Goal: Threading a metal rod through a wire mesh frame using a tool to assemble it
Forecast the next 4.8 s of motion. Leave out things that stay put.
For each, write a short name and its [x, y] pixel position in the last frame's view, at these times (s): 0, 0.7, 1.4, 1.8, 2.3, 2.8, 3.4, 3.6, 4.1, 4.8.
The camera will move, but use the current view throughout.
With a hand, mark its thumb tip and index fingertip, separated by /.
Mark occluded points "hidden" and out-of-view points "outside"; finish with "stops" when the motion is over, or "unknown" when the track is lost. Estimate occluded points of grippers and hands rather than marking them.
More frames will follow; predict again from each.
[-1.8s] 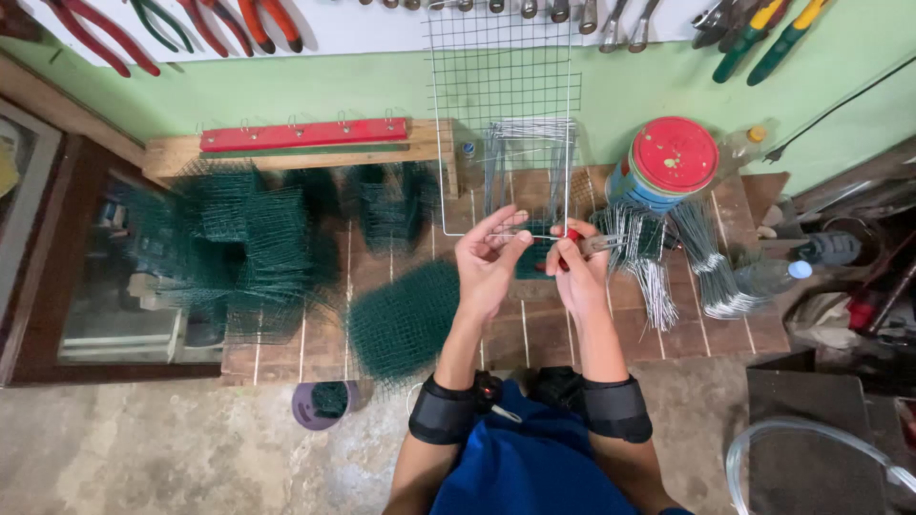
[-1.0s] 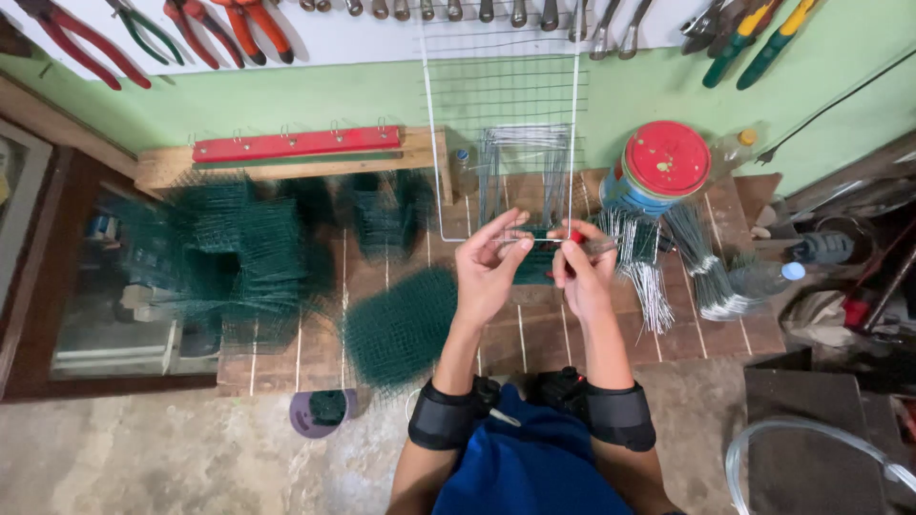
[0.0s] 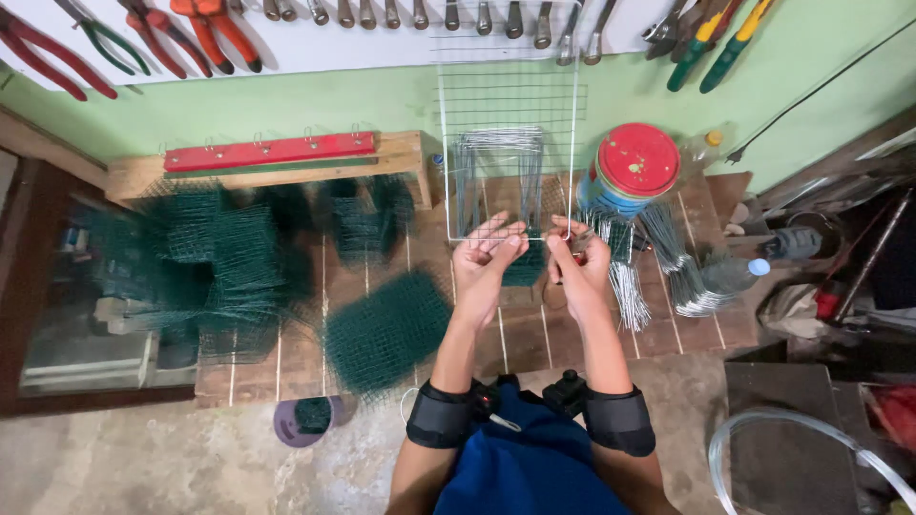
wire mesh panel with metal rod frame: [510, 129] [541, 112] [556, 106] [541, 109] [535, 112] [532, 112] [530, 114] [524, 115] [521, 114] [514, 119]
red-handled pliers: [575, 246] [599, 238] stops
left hand: [514, 238]/[506, 212] [522, 235]/[487, 204] [541, 231]/[501, 203] [536, 230]/[469, 196] [536, 232]/[500, 198] [536, 231]/[499, 197] [531, 232]/[494, 198] [529, 233]/[492, 198] [513, 231]/[488, 194] [505, 238]/[490, 193]
right hand: [553, 237]/[555, 221] [585, 224]/[600, 193] [584, 218]/[596, 192] [570, 228]/[583, 195] [566, 234]/[569, 217] [570, 232]/[584, 192] [581, 220]/[581, 199] [580, 222]/[580, 198] [580, 218]/[578, 194] [583, 212]/[578, 190]

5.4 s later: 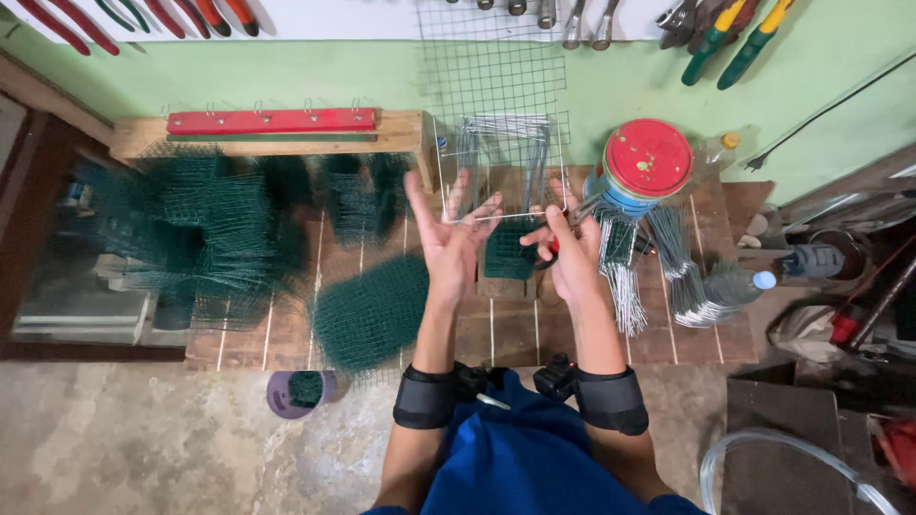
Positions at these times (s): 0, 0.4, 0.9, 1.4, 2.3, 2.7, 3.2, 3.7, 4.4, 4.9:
wire mesh panel with metal rod frame: [495, 100] [475, 99] [475, 103] [472, 96] [463, 92] [434, 93] [442, 92] [442, 92] [479, 100] [472, 113]
red-handled pliers: [567, 227] [552, 230] [546, 229] [533, 226] [525, 231] [494, 248] [493, 238] [495, 241] [500, 263] [519, 234]
left hand: [471, 215]/[415, 174] [493, 218]/[474, 180] [492, 221]/[464, 181] [482, 218]/[467, 186] [471, 216]/[463, 182] [461, 210]/[449, 175] [476, 215]/[466, 184] [481, 216]/[477, 195] [479, 222]/[480, 211] [470, 220]/[470, 190]
right hand: [552, 209]/[555, 184] [527, 221]/[539, 183] [515, 227]/[535, 185] [502, 217]/[525, 180] [498, 219]/[513, 203] [501, 232]/[487, 225] [502, 229]/[487, 232] [505, 231]/[491, 245] [504, 232]/[497, 263] [499, 238]/[506, 219]

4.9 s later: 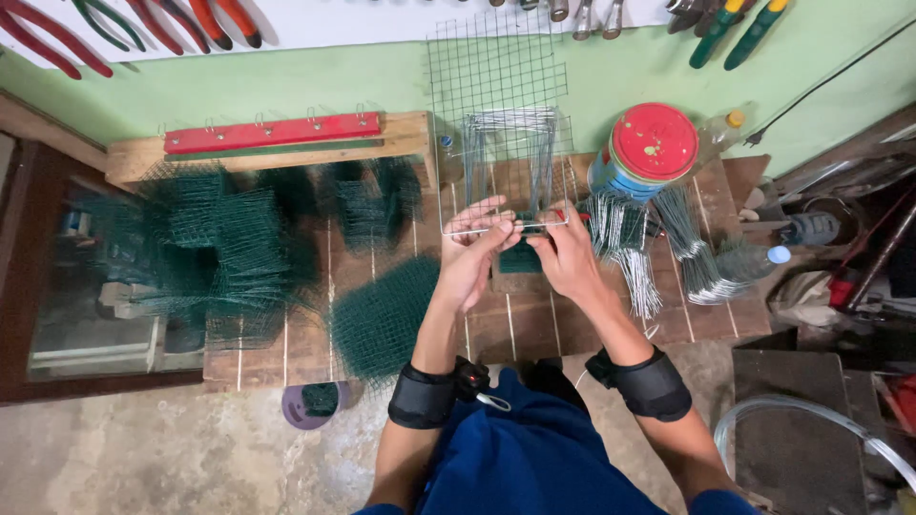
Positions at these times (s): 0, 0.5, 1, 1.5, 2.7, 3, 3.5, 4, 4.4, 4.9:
wire mesh panel with metal rod frame: [501, 120] [520, 120] [500, 113] [486, 103] [558, 106] [559, 100] [601, 81] [602, 96] [627, 97] [617, 105]
red-handled pliers: [550, 233] [550, 235] [551, 234] [553, 238] [604, 232] [614, 222] [643, 215] [654, 219] [660, 226] [661, 229]
left hand: [506, 225]/[501, 195] [516, 229]/[515, 201] [520, 229]/[518, 209] [521, 218]/[515, 196] [573, 223]/[567, 198] [578, 220]/[572, 195] [583, 208]/[507, 158] [584, 214]/[567, 173] [594, 230]/[584, 176] [589, 227]/[570, 186]
right hand: [531, 238]/[536, 220] [533, 237]/[541, 223] [536, 233]/[543, 230] [531, 238]/[547, 214] [585, 229]/[593, 218] [599, 222]/[597, 214] [624, 206]/[625, 203] [641, 213]/[642, 199] [645, 211]/[652, 199] [637, 213]/[648, 204]

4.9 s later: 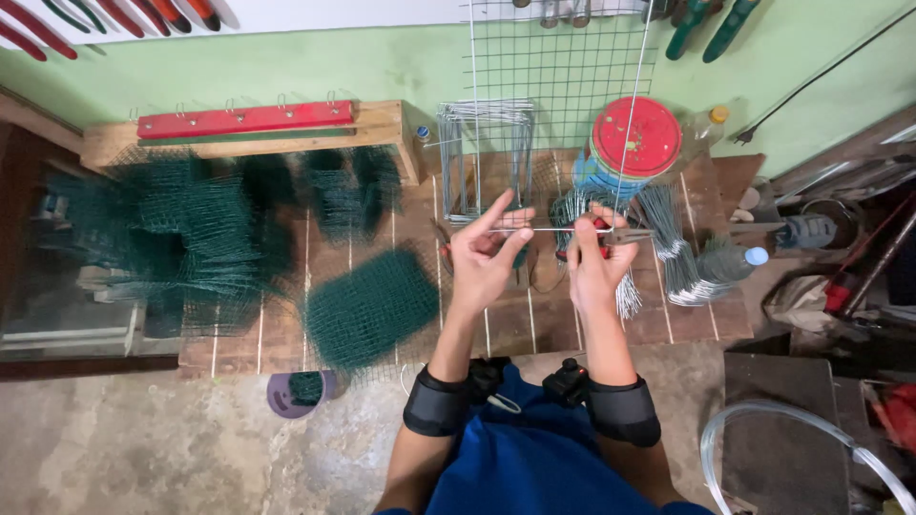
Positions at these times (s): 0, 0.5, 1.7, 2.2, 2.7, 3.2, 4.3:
wire mesh panel with metal rod frame: [558, 106] [520, 105] [512, 102] [570, 109] [525, 121] [542, 143] [453, 101]
red-handled pliers: [607, 237] [600, 235] [531, 257] [542, 271] [549, 243] [542, 233] [507, 252]
left hand: [527, 234]/[510, 190] [507, 235]/[508, 205] [518, 232]/[510, 192] [529, 228]/[534, 206] [512, 228]/[508, 190] [498, 240]/[505, 206] [484, 234]/[470, 198]
right hand: [582, 220]/[595, 210] [580, 218]/[582, 202] [537, 246]/[524, 257] [547, 244]/[535, 266] [534, 242]/[535, 219] [526, 246]/[526, 222] [499, 248]/[499, 235]

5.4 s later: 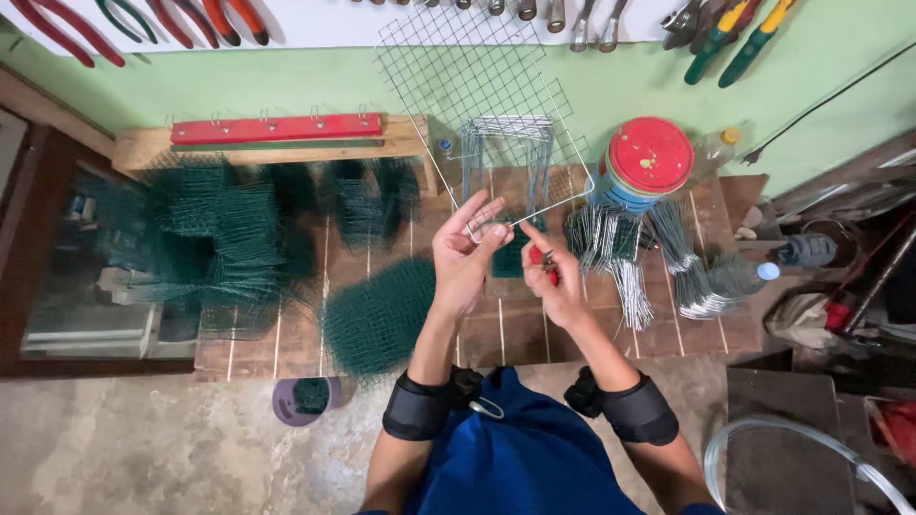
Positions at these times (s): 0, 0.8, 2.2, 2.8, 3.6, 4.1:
wire mesh panel with metal rod frame: [487, 114] [482, 121] [582, 185] [569, 157] [486, 106] [476, 109]
red-handled pliers: [545, 263] [537, 265] [560, 240] [561, 251] [525, 250] [518, 249]
left hand: [499, 229]/[485, 192] [491, 230]/[479, 195] [522, 251]/[533, 228] [520, 250]/[525, 220] [504, 231]/[496, 203] [498, 236]/[494, 214]
right hand: [526, 268]/[524, 225] [513, 262]/[508, 232] [540, 268]/[550, 235] [540, 266]/[553, 234] [522, 245]/[518, 234] [513, 244]/[513, 246]

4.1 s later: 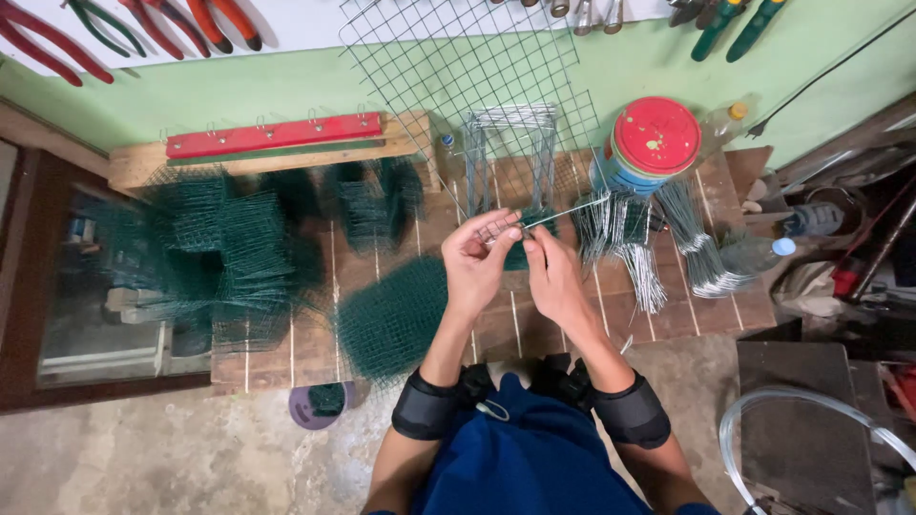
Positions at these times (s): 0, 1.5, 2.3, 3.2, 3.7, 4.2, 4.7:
wire mesh panel with metal rod frame: [484, 103] [474, 160] [531, 113] [532, 98] [533, 95] [588, 70] [625, 63]
red-handled pliers: [534, 245] [578, 234] [633, 200] [597, 220] [589, 228] [640, 210] [671, 206]
left hand: [513, 233]/[508, 210] [501, 244]/[458, 183] [478, 217]/[470, 213] [489, 219]/[492, 203] [508, 218]/[504, 199] [528, 204]/[497, 171] [578, 208]/[508, 167]
right hand: [529, 241]/[528, 241] [569, 223]/[565, 232] [665, 166]/[633, 151] [576, 206]/[581, 207] [566, 214]/[561, 214] [622, 192]/[615, 196] [658, 186]/[641, 191]

